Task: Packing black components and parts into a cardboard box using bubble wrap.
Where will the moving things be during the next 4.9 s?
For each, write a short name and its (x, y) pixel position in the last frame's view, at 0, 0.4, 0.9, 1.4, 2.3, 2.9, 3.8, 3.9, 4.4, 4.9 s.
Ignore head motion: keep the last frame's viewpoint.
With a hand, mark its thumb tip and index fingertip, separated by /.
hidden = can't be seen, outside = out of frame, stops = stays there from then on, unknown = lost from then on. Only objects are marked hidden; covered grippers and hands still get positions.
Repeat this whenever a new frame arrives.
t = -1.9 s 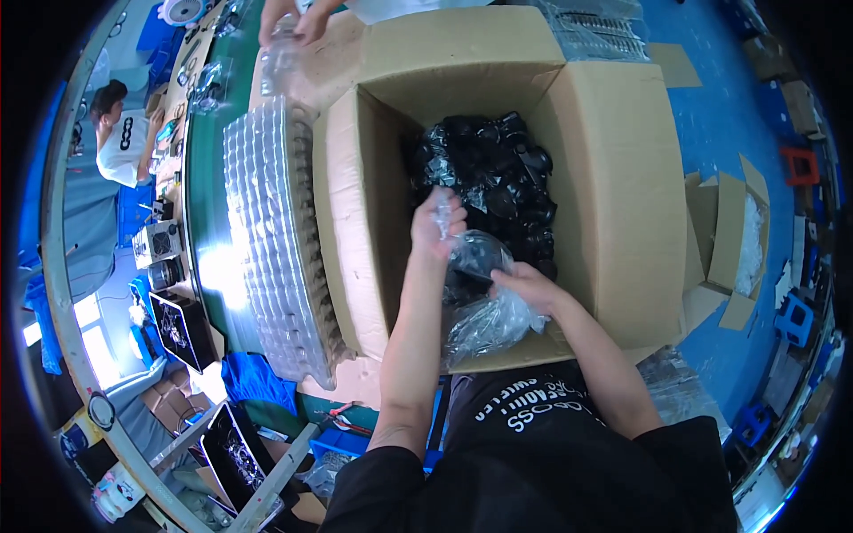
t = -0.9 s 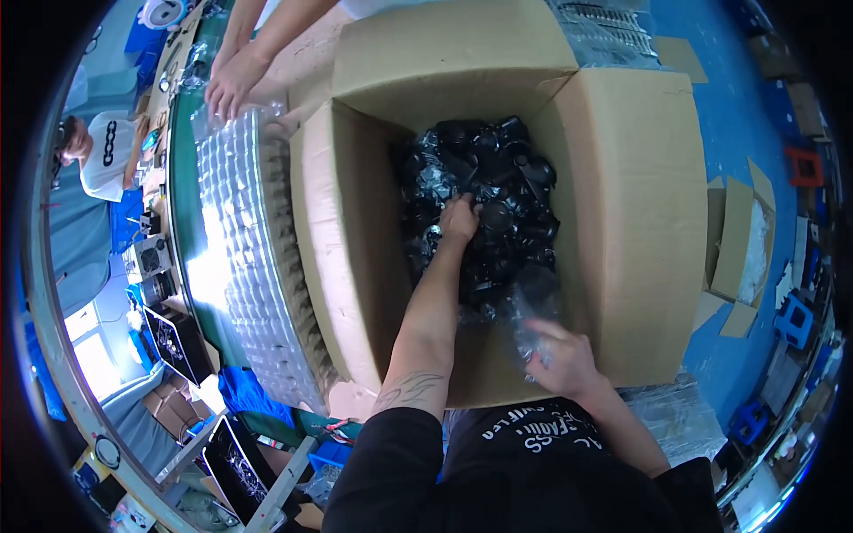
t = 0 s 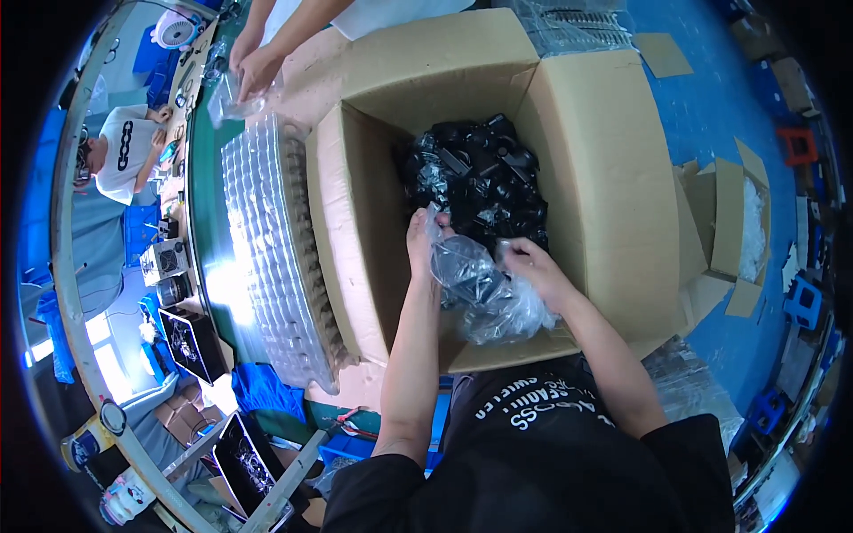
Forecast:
bunch of clear plastic bags: (507, 313) (518, 312) (505, 301) (508, 297) (477, 331) (511, 293) (508, 320) (520, 312) (499, 320) (488, 321)
black plastic part: (468, 270) (486, 267) hidden hidden hidden hidden hidden hidden hidden hidden
black plastic part: hidden hidden hidden (434, 176) (441, 237) (489, 247) (496, 257) (488, 282) hidden hidden
black plastic part: hidden hidden hidden hidden hidden hidden hidden hidden (426, 159) (457, 259)
left hand: (425, 212)/(438, 214) (471, 217)/(485, 229) (489, 227)/(499, 238) (444, 182)/(436, 186) (417, 234)/(423, 236) (457, 220)/(469, 225) (470, 235)/(500, 236) (461, 218)/(476, 219) (422, 192)/(422, 185) (420, 232)/(437, 228)
right hand: (512, 268)/(505, 263) (506, 286)/(519, 292) (517, 328)/(522, 323) (541, 333)/(533, 322) (477, 297)/(476, 302) (502, 249)/(525, 258) (540, 299)/(526, 294) (553, 303)/(543, 299) (538, 312)/(526, 305) (482, 284)/(486, 278)

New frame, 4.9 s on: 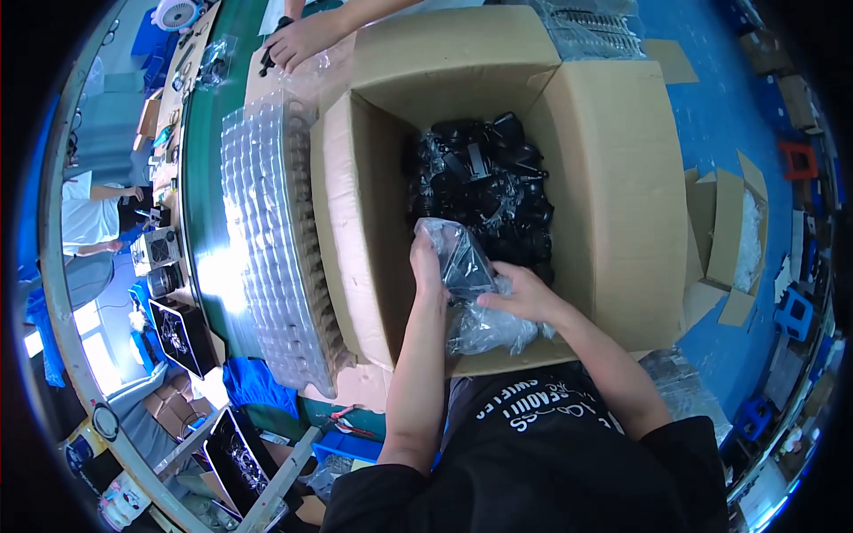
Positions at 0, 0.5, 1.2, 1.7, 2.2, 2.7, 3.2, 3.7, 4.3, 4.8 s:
bunch of clear plastic bags: (493, 328) (501, 322) (524, 327) (530, 339) (523, 321) (512, 328) (523, 348) (505, 345) (515, 351) (518, 351)
black plastic part: (464, 264) (493, 255) (508, 250) (524, 246) (526, 267) (489, 268) (495, 269) (484, 284) (517, 297) (506, 286)
left hand: (426, 233)/(444, 230) (437, 230)/(459, 231) (516, 255)/(530, 262) (517, 268)/(525, 268) (505, 266)/(514, 282) (495, 328)/(488, 333) (513, 327)/(514, 311) (490, 320)/(487, 321) (497, 308)/(495, 309) (513, 314)/(506, 313)
right hand: (489, 291)/(492, 284) (513, 272)/(506, 285) (536, 301)/(541, 305) (524, 330)/(532, 331) (527, 278)/(522, 295) (506, 292)/(505, 308) (502, 301)/(499, 327) (505, 316)/(514, 323) (526, 325)/(532, 329) (513, 317)/(517, 323)

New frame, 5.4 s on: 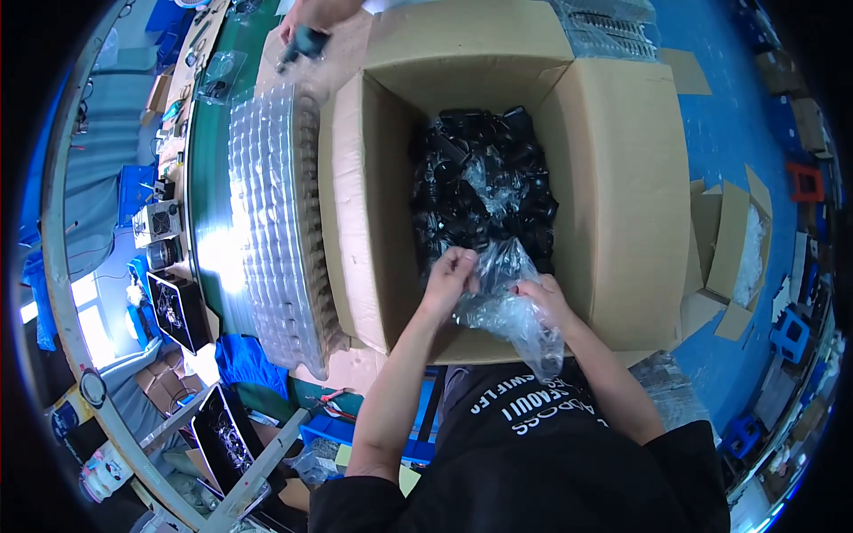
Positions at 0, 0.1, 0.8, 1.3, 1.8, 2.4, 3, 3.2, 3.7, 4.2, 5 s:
bunch of clear plastic bags: (513, 317) (514, 323) (516, 323) (542, 313) (529, 324) (519, 320) (525, 316) (543, 302) (553, 297) (499, 316) (520, 317)
black plastic part: (501, 269) (503, 271) (507, 264) (491, 285) hidden hidden hidden hidden hidden hidden hidden
black plastic part: hidden hidden hidden (481, 180) (478, 174) (481, 238) (534, 227) hidden hidden hidden hidden
black plastic part: hidden hidden hidden hidden hidden hidden hidden hidden (460, 170) (448, 205) (475, 261)
left hand: (475, 259)/(478, 257) (483, 264)/(488, 259) (507, 255)/(513, 244) (498, 220)/(509, 234) (493, 197)/(482, 197) (461, 211)/(478, 211) (505, 238)/(524, 248) (485, 212)/(489, 214) (472, 185)/(465, 189) (432, 201)/(443, 202) (458, 223)/(486, 226)
right hand: (526, 283)/(519, 295) (527, 292)/(522, 303) (525, 300)/(520, 309) (534, 310)/(545, 311) (540, 333)/(541, 326) (530, 293)/(523, 284) (518, 271)/(529, 281) (532, 303)/(537, 292) (585, 324)/(585, 319) (522, 319)/(530, 318) (523, 244)/(500, 257)

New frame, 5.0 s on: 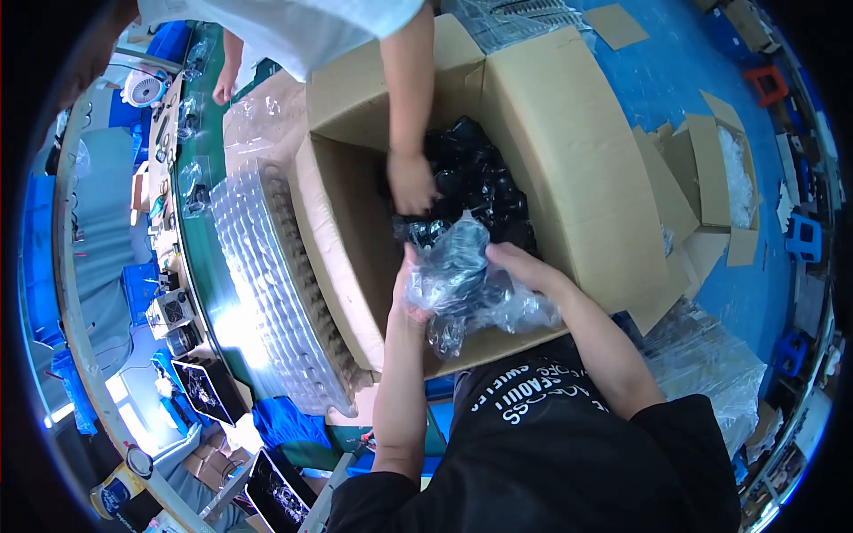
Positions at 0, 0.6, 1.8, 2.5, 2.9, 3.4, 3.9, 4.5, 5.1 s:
bunch of clear plastic bags: (513, 309) (518, 329) (514, 316) (490, 308) (481, 310) (487, 338) (631, 298) (598, 231) (591, 246)
black plastic part: (454, 270) (478, 286) hidden hidden hidden hidden hidden hidden hidden
left hand: (428, 242)/(455, 236) (447, 259)/(456, 269) (470, 234)/(463, 256) (436, 249)/(442, 253) (467, 293)/(475, 293) (431, 309)/(433, 293) (493, 294)/(499, 276) (515, 294)/(499, 284) (408, 376)/(398, 362)
right hand: (494, 242)/(479, 261) (504, 294)/(508, 295) (531, 306)/(521, 286) (497, 260)/(489, 286) (488, 246)/(463, 281) (477, 306)/(468, 307) (660, 307)/(651, 297) (605, 231)/(611, 227) (587, 237)/(591, 240)

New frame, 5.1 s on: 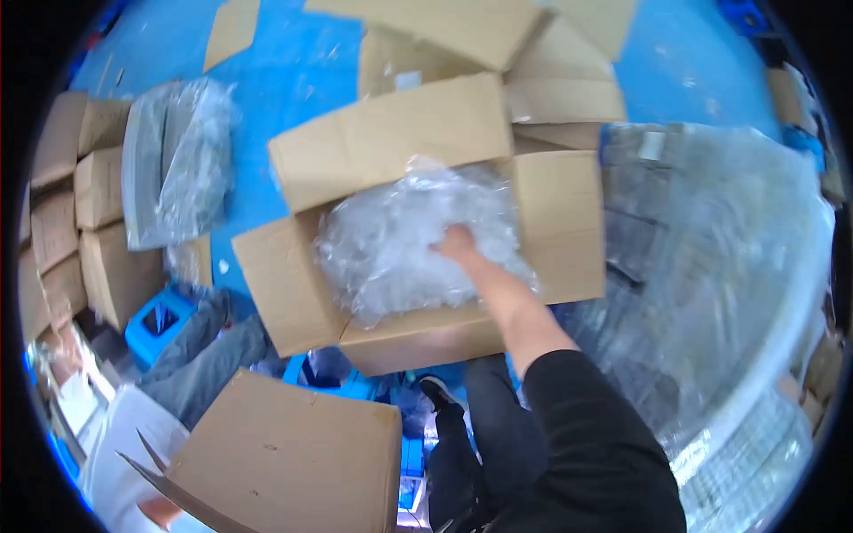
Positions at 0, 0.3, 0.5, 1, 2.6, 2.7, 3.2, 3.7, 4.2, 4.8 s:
bunch of clear plastic bags: (440, 247) (435, 233) (432, 229) (340, 520) hidden hidden hidden hidden hidden hidden
bunch of clear plastic bags: hidden hidden hidden hidden hidden hidden (319, 520) outside (346, 527) outside
black plastic part: hidden hidden hidden hidden hidden hidden hidden (299, 520) (331, 503) hidden
left hand: outside outside outside (381, 530)/(381, 526) (306, 474)/(309, 468) (306, 469)/(309, 463) (310, 434)/(313, 435) (300, 520)/(301, 516) (313, 479)/(324, 479) (305, 423)/(315, 425)
right hand: (422, 251)/(433, 239) (405, 261)/(426, 245) (396, 254)/(428, 247) outside/(376, 520) (335, 520)/(348, 519) (332, 518)/(345, 519) (320, 523)/(336, 527) (295, 524)/(303, 517) (313, 518)/(324, 513) outside

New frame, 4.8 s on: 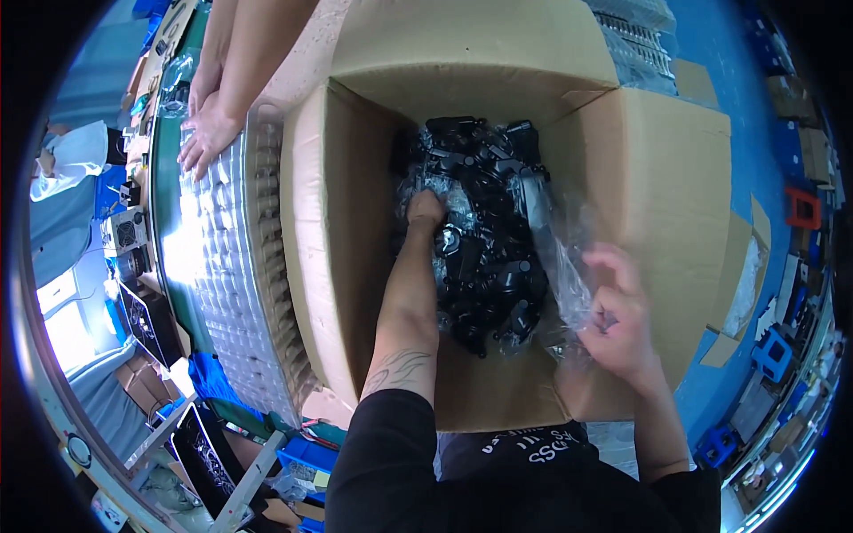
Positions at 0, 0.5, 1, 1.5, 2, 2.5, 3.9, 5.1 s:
bunch of clear plastic bags: (570, 286) (535, 335) (506, 375) (520, 356) (529, 351) (513, 379) (532, 357) (493, 367)
black plastic part: (433, 197) (418, 225) (489, 295) hidden hidden hidden hidden hidden
black plastic part: hidden hidden hidden (435, 197) (434, 197) (455, 277) hidden hidden
black plastic part: hidden hidden hidden hidden hidden hidden (435, 195) (484, 296)
left hand: (448, 199)/(434, 208) (413, 233)/(428, 235) (441, 238)/(459, 245) (449, 200)/(439, 206) (451, 209)/(442, 216) (422, 248)/(436, 252) (450, 200)/(435, 208) (464, 250)/(462, 247)
right hand: (588, 306)/(590, 316) (527, 298)/(531, 272) (497, 318)/(491, 329) (541, 353)/(557, 370) (552, 367)/(563, 381) (515, 346)/(505, 343) (548, 371)/(547, 363) (529, 304)/(515, 312)

